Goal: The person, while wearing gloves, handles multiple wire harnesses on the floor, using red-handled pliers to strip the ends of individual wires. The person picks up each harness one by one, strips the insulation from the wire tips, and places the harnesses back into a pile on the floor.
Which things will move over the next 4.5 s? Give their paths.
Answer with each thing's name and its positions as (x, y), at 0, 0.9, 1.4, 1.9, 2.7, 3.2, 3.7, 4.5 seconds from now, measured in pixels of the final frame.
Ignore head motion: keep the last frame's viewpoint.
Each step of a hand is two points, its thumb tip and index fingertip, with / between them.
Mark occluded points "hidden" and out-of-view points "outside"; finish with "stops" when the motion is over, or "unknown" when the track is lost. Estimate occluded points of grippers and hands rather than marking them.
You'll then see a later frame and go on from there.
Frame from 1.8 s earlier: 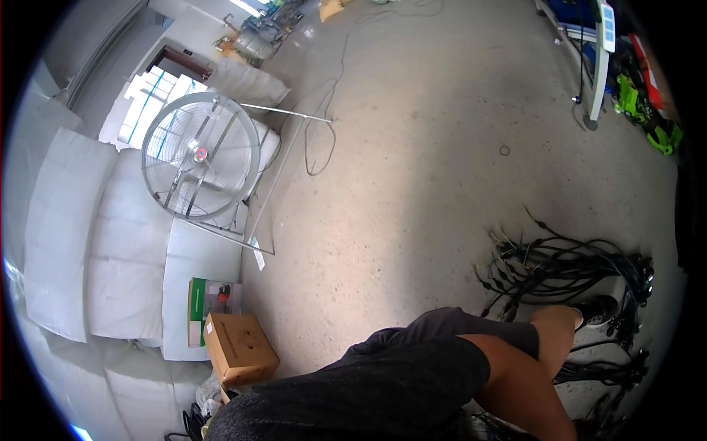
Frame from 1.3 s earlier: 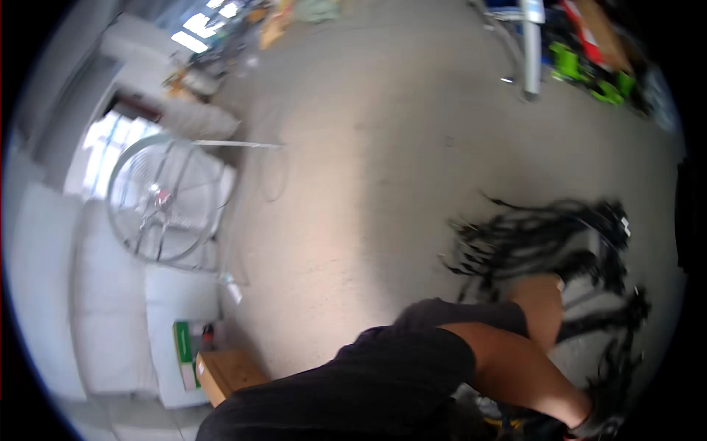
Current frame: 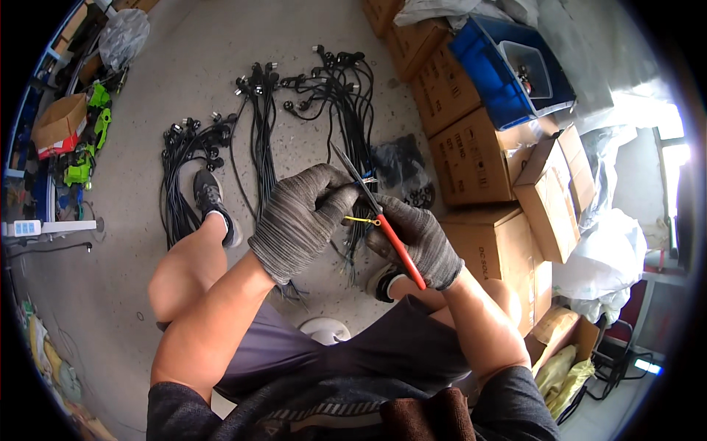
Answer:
red-handled scissors: (381, 218) (444, 157) (453, 149) (437, 152) (495, 154) (453, 152) (467, 138) (405, 133)
black power cord: (329, 149) (278, 197) (255, 35) (154, 62) hidden hidden hidden hidden
black power cord: hidden hidden hidden hidden hidden hidden (365, 117) (354, 164)
right hand: (370, 239)/(365, 203) (433, 156)/(421, 148) (441, 153)/(435, 145) (421, 157)/(420, 147) (485, 157)/(484, 148) (448, 164)/(460, 142) (453, 150)/(459, 133) (380, 154)/(380, 128)

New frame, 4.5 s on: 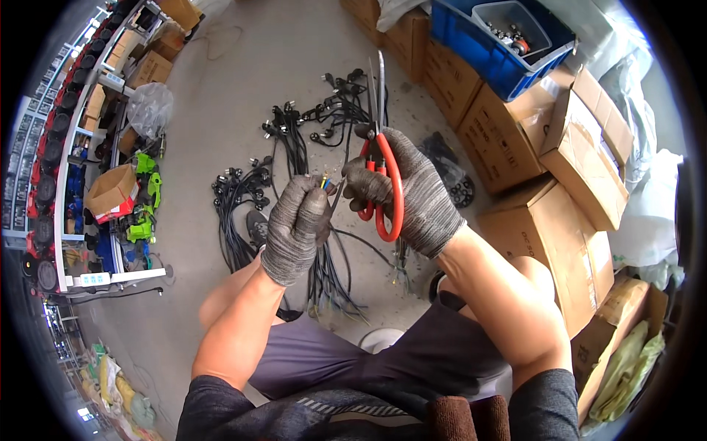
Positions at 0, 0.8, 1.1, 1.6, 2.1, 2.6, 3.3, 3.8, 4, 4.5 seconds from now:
red-handled scissors: (381, 143) (367, 156) (376, 156) (362, 219) (369, 222) (397, 177) (347, 185) (393, 144) (404, 144) (429, 141)
black power cord: (342, 185) (329, 174) (338, 173) (327, 160) (327, 165) (334, 192) (337, 272) (275, 107) (253, 127) hidden
left hand: (321, 190)/(328, 192) (341, 207)/(336, 200) (345, 204)/(345, 201) (314, 185)/(316, 185) (322, 194)/(321, 194) (308, 214)/(313, 218) (302, 170)/(322, 186) (240, 45)/(240, 40) (241, 97)/(239, 86) (348, 306)/(345, 295)
right hand: (355, 172)/(362, 145) (345, 190)/(346, 149) (351, 190)/(355, 151) (357, 246)/(357, 214) (364, 245)/(363, 218) (384, 199)/(383, 181) (343, 218)/(349, 165) (380, 171)/(392, 131) (391, 172)/(403, 135) (414, 171)/(427, 134)

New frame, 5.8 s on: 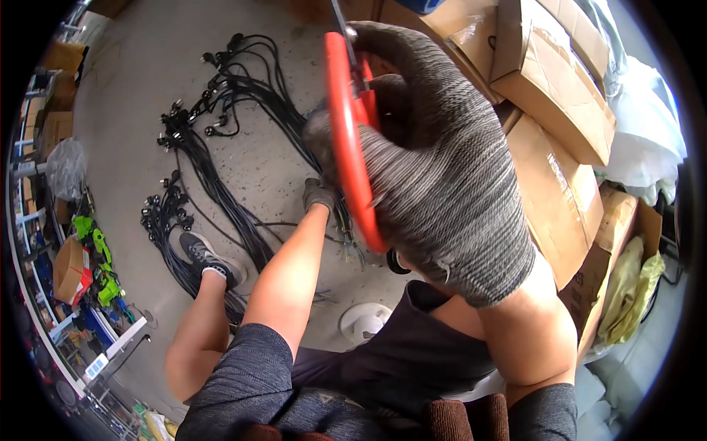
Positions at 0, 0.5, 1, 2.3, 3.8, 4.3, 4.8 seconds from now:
red-handled scissors: (342, 66) (293, 77) (206, 191) (236, 270) (232, 244) (241, 141) (256, 139)
black power cord: hidden (279, 146) (176, 210) (168, 206) (193, 399) (101, 166) (20, 246)
left hand: (331, 181)/(324, 181) (275, 162)/(284, 149) (182, 255)/(195, 240) (190, 274)/(194, 235) unknown
right hand: (294, 146)/(346, 16) (298, 121)/(314, 55) (218, 238)/(211, 171) (251, 278)/(205, 240) (215, 270)/(219, 236) (217, 168)/(225, 143) (221, 166)/(232, 143)

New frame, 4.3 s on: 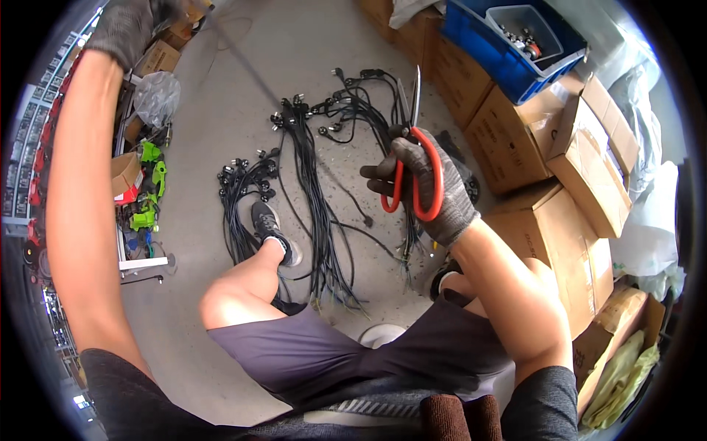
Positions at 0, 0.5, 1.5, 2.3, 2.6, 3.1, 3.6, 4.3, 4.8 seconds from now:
red-handled scissors: (413, 135) (424, 137) (509, 121) (505, 115) (514, 112) (402, 170) (364, 222) (362, 234) (364, 240)
black power cord: (271, 97) (177, 83) hidden hidden hidden hidden hidden hidden hidden
black power cord: hidden hidden hidden hidden (405, 153) (341, 165) (333, 165) (331, 171) (332, 172)
left hand: outside (65, 63)/(91, 54) (396, 204)/(399, 196) (399, 202)/(404, 199) (412, 165)/(410, 154) (307, 173)/(307, 157) (303, 186)/(306, 185) (291, 187)/(296, 185) (289, 192)/(306, 205)
right hand: (401, 139)/(393, 133) (407, 139)/(399, 135) (501, 124)/(493, 122) (483, 173)/(493, 113) (505, 116)/(496, 113) (391, 192)/(385, 164) (362, 251)/(350, 216) (359, 262)/(345, 230) (364, 267)/(348, 235)

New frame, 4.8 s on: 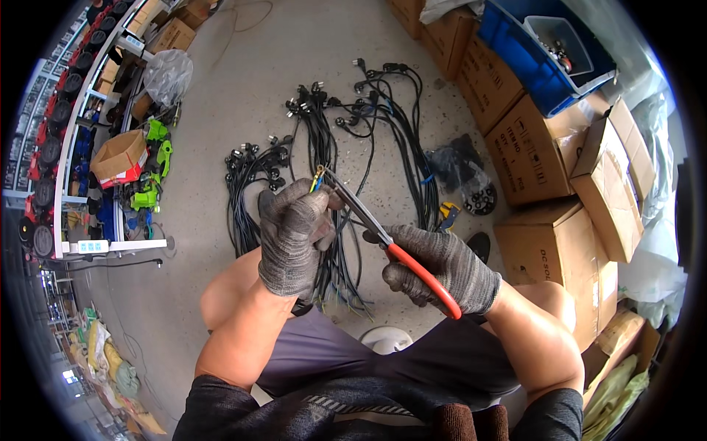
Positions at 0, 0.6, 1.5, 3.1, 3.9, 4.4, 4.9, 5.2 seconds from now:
red-handled scissors: (392, 246) (401, 248) (392, 247) (468, 171) (482, 165) (493, 172) (548, 153) (538, 156)
left hand: (316, 185)/(333, 202) (329, 190)/(341, 209) (348, 205)/(357, 206) unknown
right hand: (390, 275)/(374, 239) (401, 274)/(384, 250) (396, 265)/(393, 230) (464, 186)/(456, 165) (463, 186)/(462, 170) (479, 182)/(473, 162) (538, 155)/(533, 145) (527, 163)/(532, 144)

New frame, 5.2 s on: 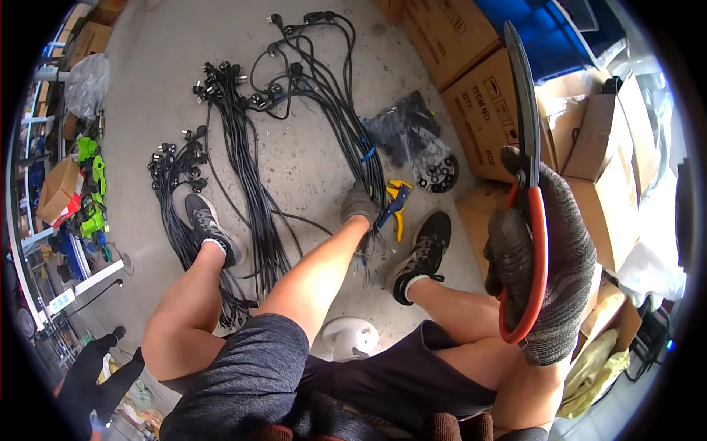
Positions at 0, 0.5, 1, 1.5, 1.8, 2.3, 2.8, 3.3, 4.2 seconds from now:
red-handled scissors: (532, 190) (530, 163) (449, 209) (446, 159) (408, 184) (364, 250) (282, 279) (434, 195) (271, 125)
black power cord: hidden (359, 183) (276, 286) (198, 294) (197, 223) (192, 254) (256, 214) (257, 214) (257, 208)
round perforated tray of black rings: (437, 172) (437, 172) (437, 172) (437, 172) (437, 172) (437, 172) (437, 172) (454, 171) (217, 81)
left hand: (379, 194)/(361, 182) (372, 211)/(371, 195) (235, 239)/(242, 225) (119, 231)/(147, 195) (254, 227)/(258, 220) (284, 290)/(279, 272) (206, 310)/(190, 281) (275, 321)/(272, 305) (311, 282)/(313, 271)
right hand: (510, 210)/(522, 157) (493, 199)/(511, 139) (440, 237)/(438, 167) (431, 169)/(415, 135) (402, 195)/(389, 172) (328, 252)/(320, 197) (268, 291)/(270, 265) (428, 181)/(435, 178) (279, 110)/(260, 91)

